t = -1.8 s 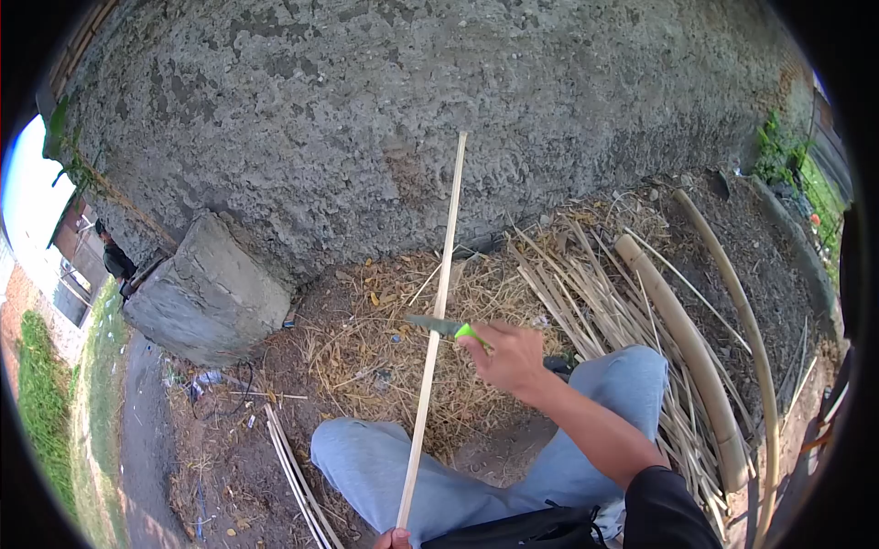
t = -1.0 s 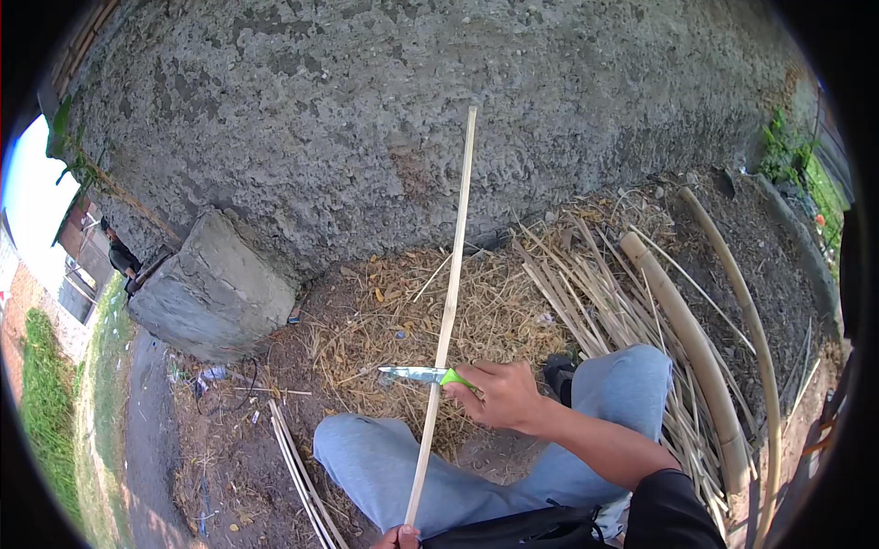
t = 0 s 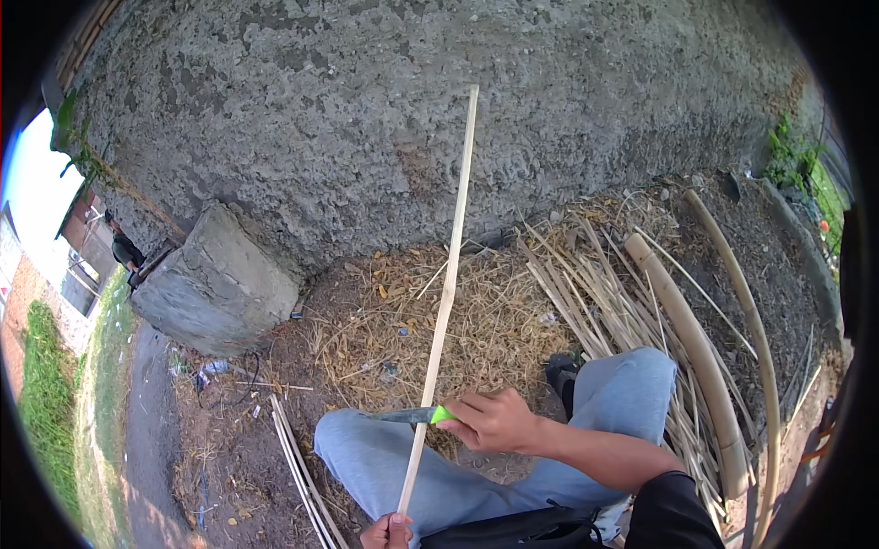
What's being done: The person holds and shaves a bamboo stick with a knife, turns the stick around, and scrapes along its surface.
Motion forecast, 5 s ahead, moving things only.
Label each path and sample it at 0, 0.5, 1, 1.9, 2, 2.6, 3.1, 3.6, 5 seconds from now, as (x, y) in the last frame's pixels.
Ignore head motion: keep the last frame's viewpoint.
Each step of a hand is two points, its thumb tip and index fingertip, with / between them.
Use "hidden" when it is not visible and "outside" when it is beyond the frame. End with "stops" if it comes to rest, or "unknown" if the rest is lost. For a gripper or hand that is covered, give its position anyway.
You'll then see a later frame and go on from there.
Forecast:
long thin bamboo strip: (445, 309) (443, 293) (458, 288) (459, 292) (473, 309) (472, 320) (505, 320) (482, 258) (484, 297)
knife with green handle: (437, 414) (436, 425) (444, 394) (462, 359) (510, 280) (543, 282) (565, 264) (652, 223) (655, 250)
left hand: (394, 516)/(405, 528) (400, 489)/(414, 506) (406, 480)/(417, 493) (401, 492)/(410, 508) (403, 503)/(412, 520) (389, 510)/(396, 523) (370, 494)/(364, 491) (345, 309)/(326, 296) (424, 327)/(411, 309)
right hand: (444, 420)/(449, 404) (443, 435)/(449, 418) (449, 404)/(457, 392) (465, 371)/(476, 359) (499, 304)/(512, 299) (527, 281)/(518, 299) (538, 274)/(537, 278) (620, 215)/(615, 224) (635, 238)/(630, 245)

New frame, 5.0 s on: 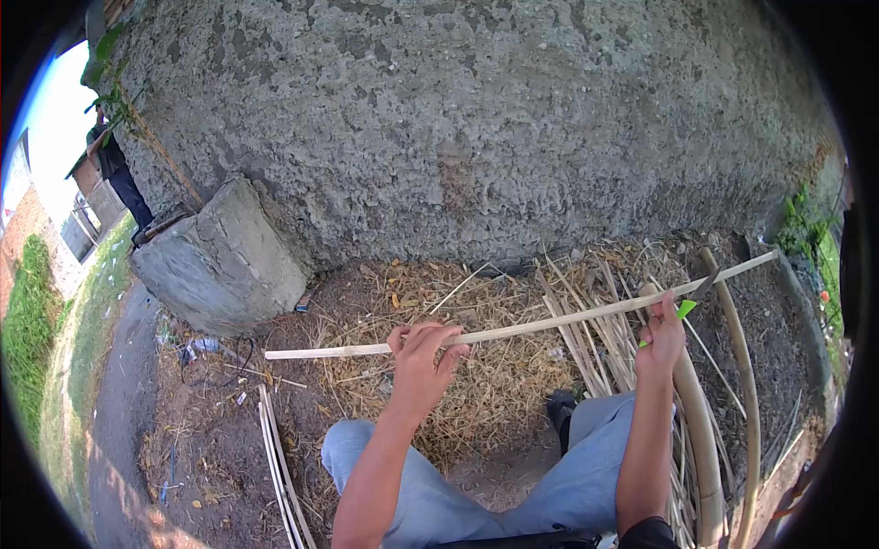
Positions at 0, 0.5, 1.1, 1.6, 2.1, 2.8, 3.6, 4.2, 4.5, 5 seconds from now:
long thin bamboo strip: (529, 327) (532, 329) (539, 327) (533, 327) (531, 324) (534, 324) (536, 327) (548, 328) (525, 179) (380, 249)
knife with green handle: (687, 305) (683, 307) (685, 309) (671, 307) (658, 307) (659, 310) (665, 312) (663, 309) (681, 310) (679, 320)
left hand: (467, 349)/(457, 329) (442, 341)/(444, 334) (456, 350)/(454, 339) (437, 342)/(436, 337) (442, 349)/(425, 339) (437, 353)/(430, 342) (443, 347)/(438, 339) (450, 362)/(445, 344) (353, 319)/(345, 302) (286, 320)/(288, 310)
right hand: (671, 291)/(664, 297) (668, 294)/(660, 298) (669, 295)/(662, 303) (655, 295)/(645, 303) (638, 297)/(629, 300) (639, 299)/(631, 304) (647, 299)/(639, 308) (642, 297)/(635, 302) (668, 298)/(659, 299) (667, 307)/(660, 312)

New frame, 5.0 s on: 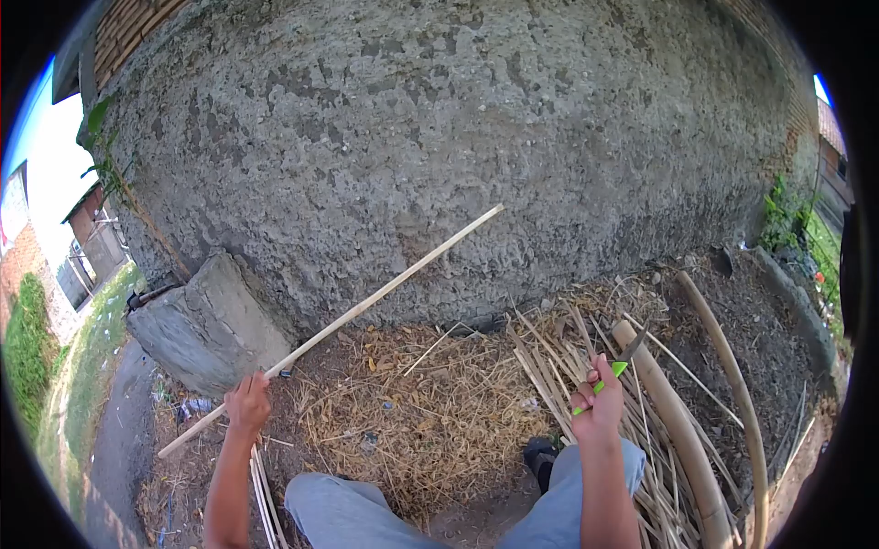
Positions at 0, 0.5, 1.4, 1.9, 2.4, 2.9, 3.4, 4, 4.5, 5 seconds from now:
long thin bamboo strip: (336, 324) (308, 417) (453, 390) (454, 389) (436, 399) (446, 399) (467, 400) (454, 394) stops
knife with green handle: (619, 366) (580, 367) (556, 359) (537, 367) (525, 375) (523, 380) (515, 385) (551, 366) (564, 367) (568, 368)
left hand: (259, 386)/(260, 377) (235, 449)/(233, 444) (354, 409)/(348, 402) (437, 405)/(433, 389) (436, 404)/(434, 397) (434, 407)/(430, 402) (430, 408)/(428, 404) (381, 384)/(389, 388) (414, 408)/(402, 397) (406, 408)/(398, 406)
right hand: (605, 355)/(598, 361) (560, 365)/(554, 372) (535, 356)/(526, 354) (514, 364)/(505, 363) (503, 372)/(495, 373) (499, 378)/(492, 378) (488, 383)/(482, 383) (526, 364)/(517, 362) (539, 363)/(529, 360) (537, 363)/(525, 356)

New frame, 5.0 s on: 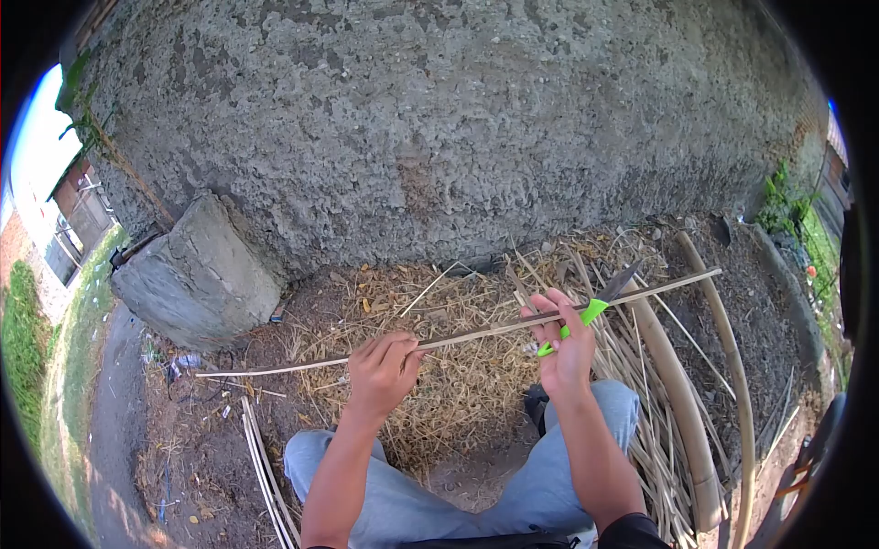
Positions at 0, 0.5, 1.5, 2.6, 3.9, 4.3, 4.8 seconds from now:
long thin bamboo strip: (470, 336) (465, 330) (487, 329) (424, 383) (411, 414) (417, 412) (415, 442)
knife with green handle: (596, 307) (582, 307) (590, 314) (513, 327) (450, 376) (454, 369) (484, 333)
left hand: (419, 350)/(411, 347) (405, 345)/(400, 349) (412, 342)/(397, 353) (383, 435)/(376, 425) (383, 483)/(388, 479) (372, 519)/(370, 506) outside
right hand: (564, 300)/(550, 293) (539, 310)/(537, 297) (527, 318)/(536, 293) (504, 338)/(492, 350) (452, 388)/(461, 374) (457, 379)/(466, 370) (490, 338)/(495, 336)

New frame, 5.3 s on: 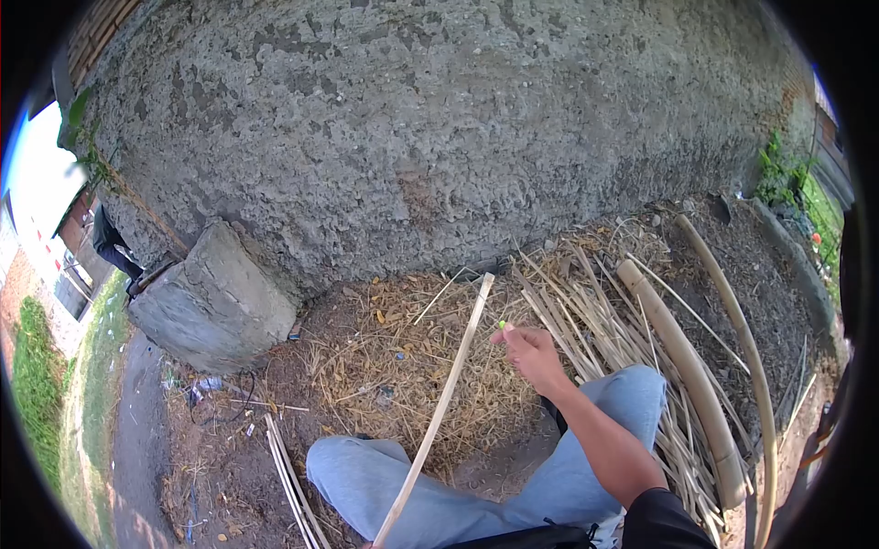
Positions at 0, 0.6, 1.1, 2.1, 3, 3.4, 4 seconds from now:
long thin bamboo strip: (427, 442) (409, 389) (414, 397) (425, 425) (451, 406) (424, 390) (422, 387)
knife with green handle: (501, 324) (434, 429) (445, 390) (465, 385) (517, 323) (446, 428) (449, 412)
left hand: (373, 539)/(378, 542) (393, 488)/(406, 493) (402, 499)/(411, 499) (389, 532)/(393, 538) (391, 518)/(388, 511) (389, 505)/(386, 496) (388, 503)/(390, 504)
right hand: (495, 342)/(487, 350) (440, 439)/(444, 419) (450, 399)/(458, 385) (470, 393)/(476, 384) (514, 335)/(518, 335) (453, 436)/(457, 416) (452, 424)/(459, 406)

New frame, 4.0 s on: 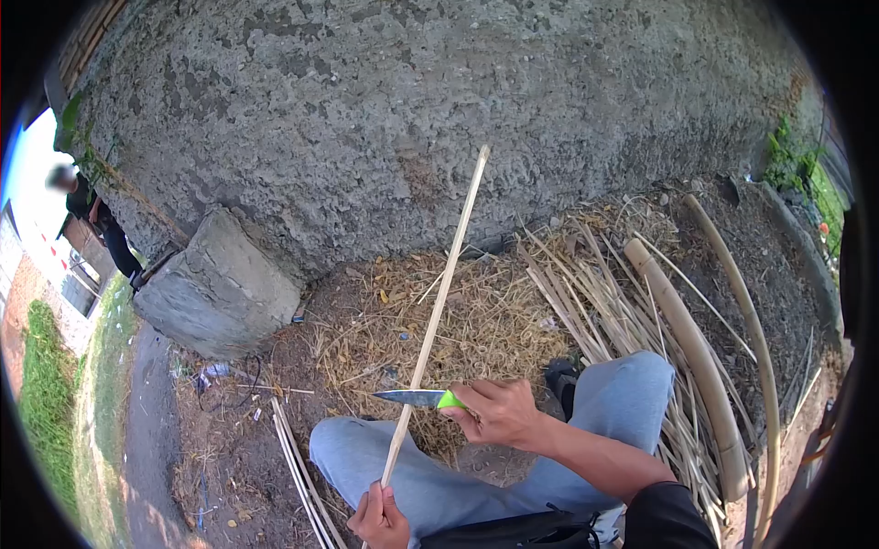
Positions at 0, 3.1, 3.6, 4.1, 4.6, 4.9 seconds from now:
long thin bamboo strip: (419, 371) hidden hidden (385, 415) (439, 368) (464, 391)
knife with green handle: (445, 398) hidden hidden (528, 298) (446, 410) (515, 308)

